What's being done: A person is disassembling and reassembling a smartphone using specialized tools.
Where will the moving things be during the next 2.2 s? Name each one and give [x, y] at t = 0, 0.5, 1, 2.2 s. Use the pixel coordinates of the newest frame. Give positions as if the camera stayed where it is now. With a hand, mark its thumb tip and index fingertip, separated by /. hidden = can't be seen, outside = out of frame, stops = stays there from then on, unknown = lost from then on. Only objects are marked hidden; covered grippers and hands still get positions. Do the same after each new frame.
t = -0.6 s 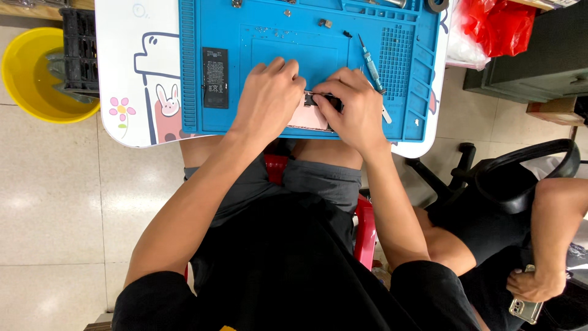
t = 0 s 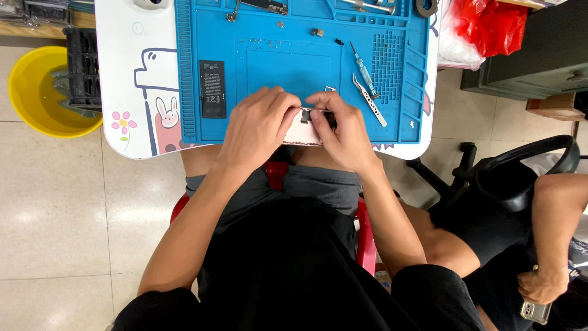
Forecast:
pink smartphone housing: [300, 127] [308, 168] [304, 180] [303, 163]
left hand: [295, 105]/[294, 111] [305, 145]/[313, 145] [293, 156]/[305, 147] [272, 160]/[295, 130]
right hand: [316, 112]/[307, 105] [316, 146]/[313, 144] [310, 159]/[308, 153] [309, 142]/[308, 145]

